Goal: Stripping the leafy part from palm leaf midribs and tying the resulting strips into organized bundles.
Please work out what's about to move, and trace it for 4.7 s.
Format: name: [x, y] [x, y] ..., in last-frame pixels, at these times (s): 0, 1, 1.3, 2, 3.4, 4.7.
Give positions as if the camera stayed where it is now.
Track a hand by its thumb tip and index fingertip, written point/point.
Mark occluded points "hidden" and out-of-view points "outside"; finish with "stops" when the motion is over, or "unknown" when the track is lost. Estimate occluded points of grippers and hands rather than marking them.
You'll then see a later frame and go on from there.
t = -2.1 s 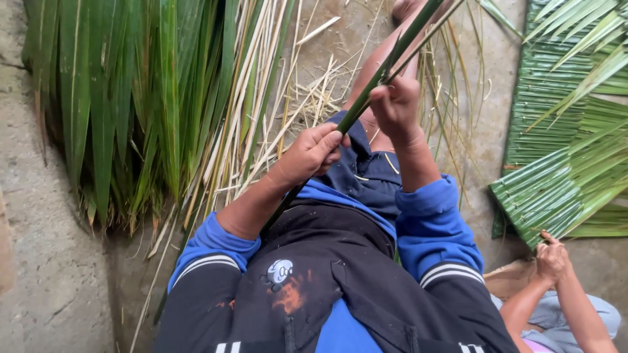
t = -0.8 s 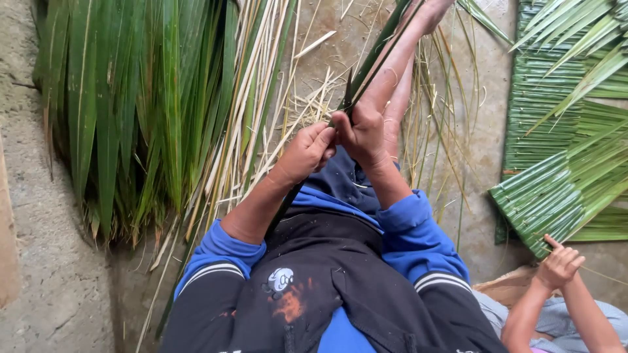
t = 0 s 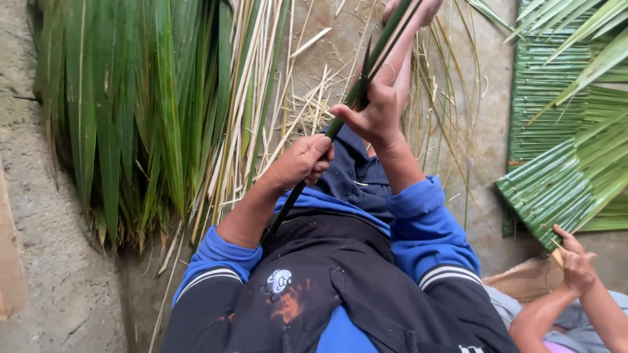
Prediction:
knife with dark wooden handle: [364, 80] [381, 55] [347, 88] [414, 45] [403, 33] [342, 69]
long green and pale palm midrib: [339, 120] [338, 116] [330, 118] [354, 119] [347, 108] [320, 119]
left hand: [328, 138]/[328, 156] [310, 156]/[315, 174] [313, 143]/[318, 161] [320, 166]/[322, 182] [309, 175]/[313, 187] [303, 154]/[309, 171]
right hand: [327, 107]/[351, 69] [341, 72]/[374, 69] [312, 116]/[344, 105] [381, 50]/[396, 54] [369, 29]/[387, 42] [303, 100]/[339, 94]

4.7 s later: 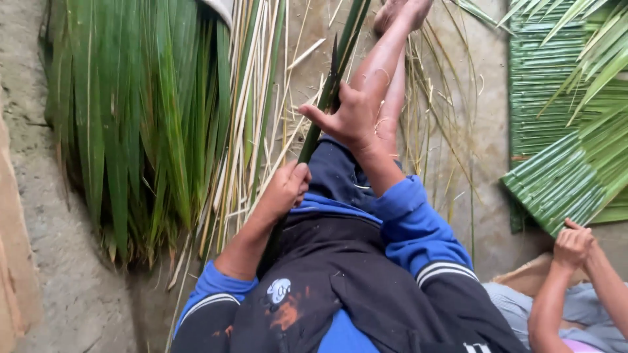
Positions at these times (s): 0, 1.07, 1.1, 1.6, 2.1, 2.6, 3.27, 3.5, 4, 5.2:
knife with dark wooden handle: [334, 78] [345, 41] [339, 45] [301, 107] [297, 111] [294, 115] [322, 104] [331, 101] [328, 124] [363, 157]
long green and pale palm midrib: [316, 127] [317, 114] [316, 114] [303, 84] [304, 89] [300, 89] [297, 89] [286, 78] [282, 89] [358, 70]
thin green palm sliver: hidden hidden hidden hidden hidden hidden [325, 83] [339, 89] [324, 87] hidden
left hand: [302, 162]/[309, 178] [298, 180]/[302, 188] [298, 175]/[303, 183] [289, 132]/[300, 137] [287, 133]/[300, 138] [285, 129]/[296, 139] [280, 133]/[294, 137] [283, 143]/[271, 134] [271, 132]/[283, 126] [344, 144]/[341, 134]
right hand: [297, 110]/[333, 102] [325, 49]/[338, 63] [319, 58]/[332, 69] [297, 112]/[300, 131] [304, 108]/[302, 135] [298, 119]/[309, 150] [325, 77]/[340, 115] [326, 105]/[340, 124] [333, 152]/[338, 124] [366, 151]/[363, 162]

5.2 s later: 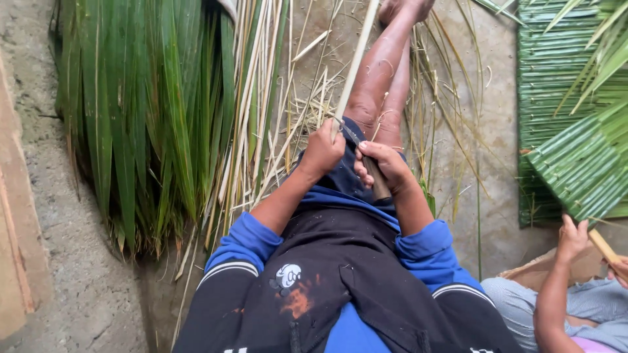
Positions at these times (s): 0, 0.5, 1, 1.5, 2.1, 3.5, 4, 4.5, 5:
knife with dark wooden handle: [361, 150] [374, 142] [369, 115] [368, 136] [369, 88] [346, 89] [351, 112] [347, 96] [334, 94]
long green and pale palm midrib: [357, 61] [378, 63] [368, 56] [365, 61] [368, 68] [344, 64] [342, 68] [331, 76] [325, 68]
left hand: [342, 136]/[340, 126] [356, 123]/[351, 126] [351, 126]/[345, 128] [350, 119]/[349, 121] [352, 131]/[351, 131] [332, 125]/[333, 132] [329, 132]/[328, 139] [323, 147]/[322, 154] [316, 137]/[316, 144]
right hand: [364, 144]/[362, 156] [376, 130]/[372, 139] [369, 99]/[367, 109] [368, 122]/[366, 133] [367, 79]/[366, 85] [346, 84]/[347, 92] [344, 105]/[346, 111] [340, 93]/[345, 96] [331, 84]/[333, 95]

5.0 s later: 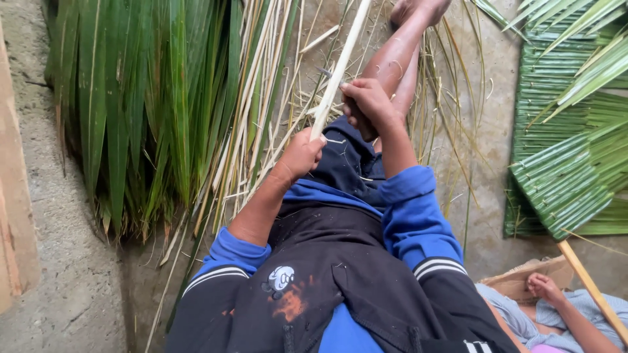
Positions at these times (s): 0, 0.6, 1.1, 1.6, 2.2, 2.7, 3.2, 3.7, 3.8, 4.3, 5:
knife with dark wooden handle: [346, 96] [352, 100] [344, 94] [326, 86] [328, 83] [357, 70] [322, 141] [339, 111] [354, 99] [323, 114] [322, 108]
long green and pale palm midrib: [339, 69] [339, 71] [330, 73] [309, 81] [308, 83] [329, 93] [321, 112] [332, 94] [336, 98] [332, 81] [320, 80]
left hand: [324, 138]/[323, 144] [319, 144]/[316, 152] [312, 149]/[306, 156] [293, 168]/[295, 170] [289, 181]/[288, 176] [260, 191]/[269, 200] [272, 182]/[283, 188] [281, 182]/[284, 193] [276, 192]/[279, 203] [292, 154]/[294, 160] [296, 149]/[297, 149]
right hand: [344, 85]/[345, 97] [343, 85]/[342, 94] [337, 78]/[335, 90] [322, 77]/[327, 88] [332, 64]/[331, 76] [360, 62]/[356, 73] [317, 130]/[311, 124] [339, 97]/[339, 97] [346, 88]/[345, 86] [314, 129]/[319, 107] [324, 126]/[337, 120]

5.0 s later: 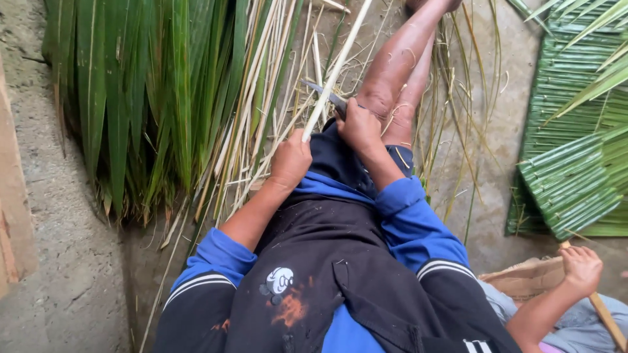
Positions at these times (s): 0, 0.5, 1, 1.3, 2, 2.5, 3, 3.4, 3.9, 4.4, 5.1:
knife with dark wooden handle: [336, 100] [340, 108] [392, 57] [398, 42] [380, 57] [406, 29] [357, 65] [349, 65] [380, 19] [362, 46] [421, 11]
long green and pale palm midrib: [337, 71] [336, 65] [366, 70] [362, 72] [362, 48] [357, 65] [325, 81] [328, 72] [335, 86] [333, 88] [364, 86]
left hand: [307, 140]/[308, 141] [306, 139]/[306, 144] [313, 163]/[312, 167] [307, 158]/[311, 153] [332, 91]/[337, 89] [312, 131]/[319, 123] [257, 147]/[263, 137] [317, 82]/[329, 81] [313, 121]/[323, 125] [327, 79]/[338, 83] [336, 114]/[340, 123]
right hand: [336, 118]/[350, 114] [334, 120]/[336, 119] [389, 71]/[394, 70] [392, 61]/[404, 61] [375, 60]/[387, 76] [406, 27]/[412, 45] [353, 68]/[365, 85] [347, 74]/[362, 82] [386, 29]/[390, 50] [369, 58]/[367, 76] [415, 15]/[450, 14]

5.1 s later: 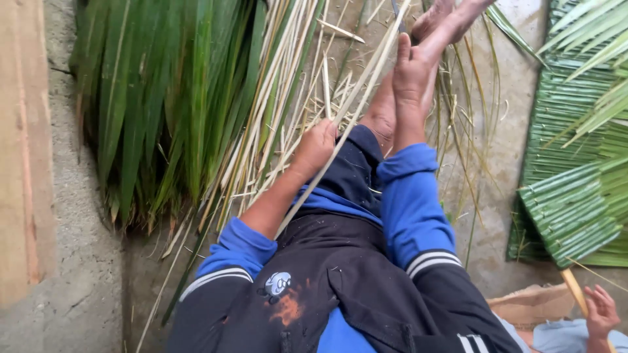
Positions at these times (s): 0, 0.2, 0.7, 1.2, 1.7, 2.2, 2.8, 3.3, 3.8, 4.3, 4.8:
knife with dark wooden handle: [402, 29] [391, 23] [382, 23] [365, 16] [396, 5] [401, 45] [405, 87] [388, 93] [376, 112] [376, 117] [385, 116]
long green and pale palm midrib: [351, 100] [336, 97] [340, 78] [322, 92] [320, 112] [292, 140] [266, 124] hidden hidden hidden hidden
tapered pale palm strip: hidden hidden hidden hidden hidden hidden [310, 117] [306, 119] [364, 112] [361, 118] [380, 110]
left hand: [326, 128]/[330, 136] [316, 128]/[320, 136] [335, 79]/[338, 78] [309, 117]/[313, 130] [296, 155]/[300, 166] [260, 187]/[264, 197] [268, 150]/[266, 149] [290, 166]/[287, 157] [294, 149]/[278, 137] [278, 121]/[266, 109] [324, 125]/[311, 129]
right hand: [396, 33]/[430, 32] [392, 35]/[425, 34] [384, 39]/[385, 48] [371, 30]/[376, 46] [399, 15]/[396, 38] outside/[431, 2] [395, 85]/[397, 99] [372, 96]/[375, 91] [367, 111]/[374, 97] [365, 119]/[359, 112] [371, 118]/[366, 113]

